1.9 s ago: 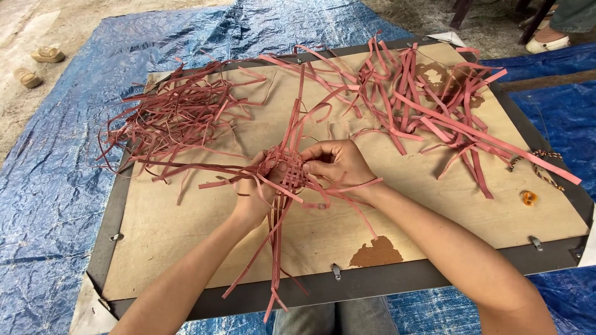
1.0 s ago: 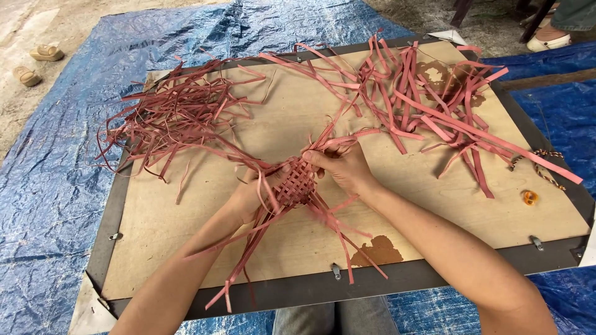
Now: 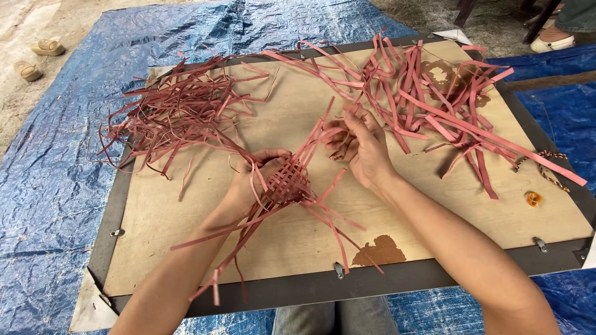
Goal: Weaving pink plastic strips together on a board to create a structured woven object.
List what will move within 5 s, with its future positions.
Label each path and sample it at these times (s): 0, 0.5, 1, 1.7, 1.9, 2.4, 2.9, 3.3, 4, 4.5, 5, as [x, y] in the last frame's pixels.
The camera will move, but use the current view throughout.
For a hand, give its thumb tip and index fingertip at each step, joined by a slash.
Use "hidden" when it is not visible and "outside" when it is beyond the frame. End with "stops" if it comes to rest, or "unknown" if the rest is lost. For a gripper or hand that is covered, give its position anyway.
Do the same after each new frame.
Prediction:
pink woven strip basket: [288, 182] [285, 178] [282, 174] [303, 183] [312, 180] [309, 202] [303, 211] [301, 215] [302, 207] [301, 208] [300, 212]
left hand: [290, 161]/[289, 154] [281, 159]/[281, 149] [274, 154]/[275, 145] [295, 173]/[296, 155] [284, 192]/[296, 144] [272, 168]/[286, 160] [298, 191]/[300, 185] [302, 190]/[299, 188] [302, 184]/[293, 164] [300, 181]/[295, 177] [304, 182]/[297, 177]
right hand: [349, 113]/[348, 109] [330, 127]/[327, 126] [364, 118]/[369, 93] [314, 153]/[320, 158] [319, 150]/[327, 155] [310, 172]/[316, 178] [302, 177]/[312, 177] [302, 172]/[309, 175] [303, 169]/[313, 167] [302, 169]/[308, 170] [308, 166]/[307, 171]

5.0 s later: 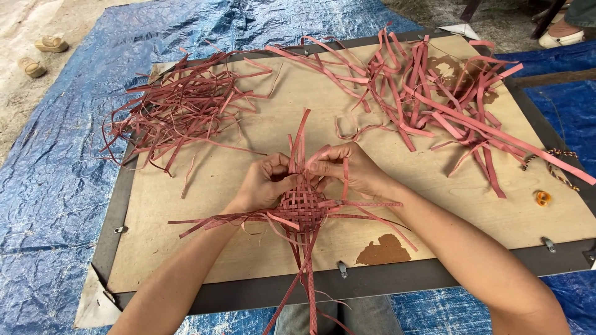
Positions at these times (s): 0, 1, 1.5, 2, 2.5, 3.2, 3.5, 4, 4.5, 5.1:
left hand: [306, 179]/[299, 174] [306, 184]/[301, 177] [306, 183]/[301, 176] [305, 182]/[299, 176] [305, 181]/[300, 175] [306, 182]/[299, 178] [310, 187]/[304, 181] [307, 179]/[303, 175] [301, 170]/[299, 171] [295, 169]/[292, 172]
right hand: [310, 163]/[309, 168] [309, 176]/[307, 178] [307, 168]/[304, 171] [309, 171]/[307, 174] [300, 184]/[303, 177] [307, 181]/[310, 179] [300, 192]/[305, 184] [304, 187]/[307, 178] [305, 175]/[307, 175] [307, 171]/[314, 175]

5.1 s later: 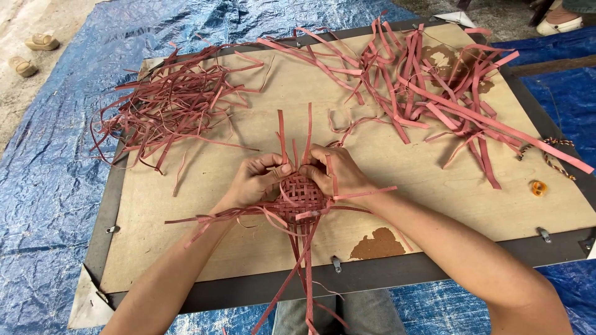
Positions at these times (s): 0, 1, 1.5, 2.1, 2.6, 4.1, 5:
pink woven strip basket: [302, 195] [303, 202] [304, 201] [304, 201] [306, 198] [303, 202] [299, 207]
left hand: [290, 166]/[288, 168] [301, 178]/[302, 179] [297, 167]/[299, 172] [297, 170]/[294, 172] [294, 177]/[286, 161] [297, 176]/[295, 162] [293, 174]/[290, 171]
right hand: [302, 167]/[309, 171] [302, 165]/[315, 171] [300, 168]/[312, 174] [304, 162]/[312, 171] [300, 165]/[313, 176] [299, 168]/[297, 167] [297, 183]/[293, 184]

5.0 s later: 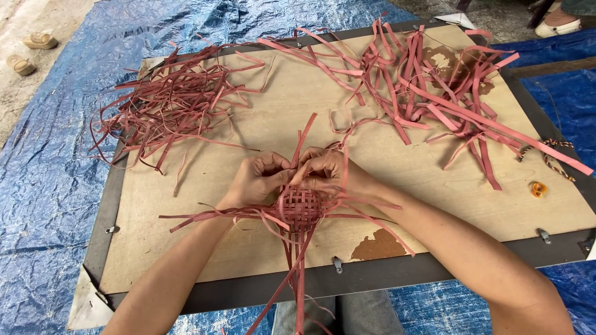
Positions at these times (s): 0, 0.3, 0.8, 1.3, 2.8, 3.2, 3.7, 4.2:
pink woven strip basket: [300, 207] [297, 209] [300, 213] [304, 204] [310, 194] [308, 201] [306, 212] [295, 177]
left hand: [295, 174]/[291, 171] [294, 174]/[290, 170] [293, 179]/[289, 174] [295, 177]/[294, 170] [286, 164]/[291, 159] [298, 179]/[292, 163] [303, 187]/[299, 175] [274, 146]/[285, 141]
right hand: [298, 183]/[294, 184] [293, 182]/[291, 176] [294, 182]/[296, 140] [302, 169]/[301, 161] [304, 164]/[311, 160] [298, 164]/[306, 165] [302, 183]/[307, 180] [315, 149]/[320, 148]

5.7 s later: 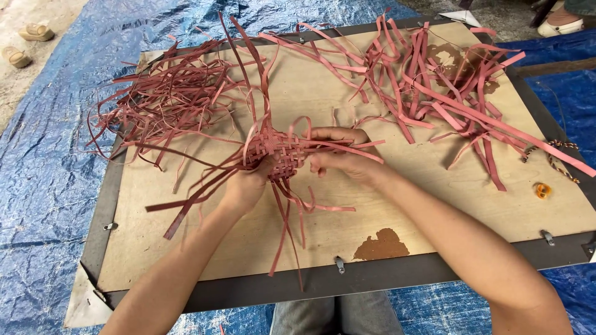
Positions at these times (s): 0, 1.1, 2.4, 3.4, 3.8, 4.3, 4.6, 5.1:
pink woven strip basket: [277, 154] [284, 167] stops
left hand: [280, 167]/[267, 147] [281, 177]/[282, 166] [284, 160]/[281, 148] [280, 162]/[282, 151] [288, 171]/[283, 152] [289, 176]/[285, 153] [301, 179]/[292, 155] [304, 175]/[294, 154]
right hand: [311, 161]/[306, 136] [312, 154]/[314, 155] [305, 165]/[296, 155] [309, 148]/[303, 146] [318, 139]/[310, 147] [318, 136]/[320, 155] [319, 155]/[326, 164] [316, 160]/[327, 167]

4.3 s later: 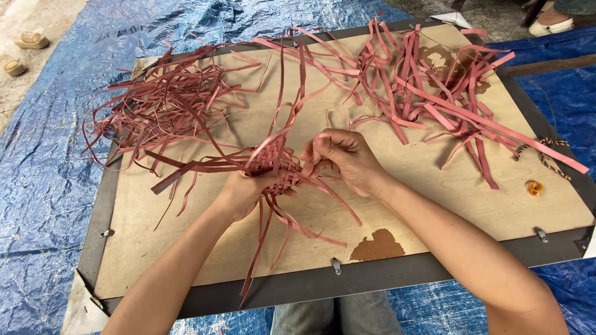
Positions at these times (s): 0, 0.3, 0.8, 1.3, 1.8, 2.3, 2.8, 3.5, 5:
left hand: [286, 178]/[282, 154] [298, 180]/[289, 157] [301, 176]/[291, 155] [301, 176]/[291, 154] [292, 180]/[287, 160] [297, 187]/[291, 167] [305, 185]/[301, 181] [304, 185]/[301, 183] [292, 186]/[297, 177]
right hand: [315, 138]/[317, 157] [316, 156]/[323, 166] [313, 161]/[324, 169] [307, 164]/[312, 155] [299, 177]/[289, 170] [298, 171]/[296, 168] [303, 157]/[306, 159] [315, 139]/[323, 140] [300, 173]/[312, 177]

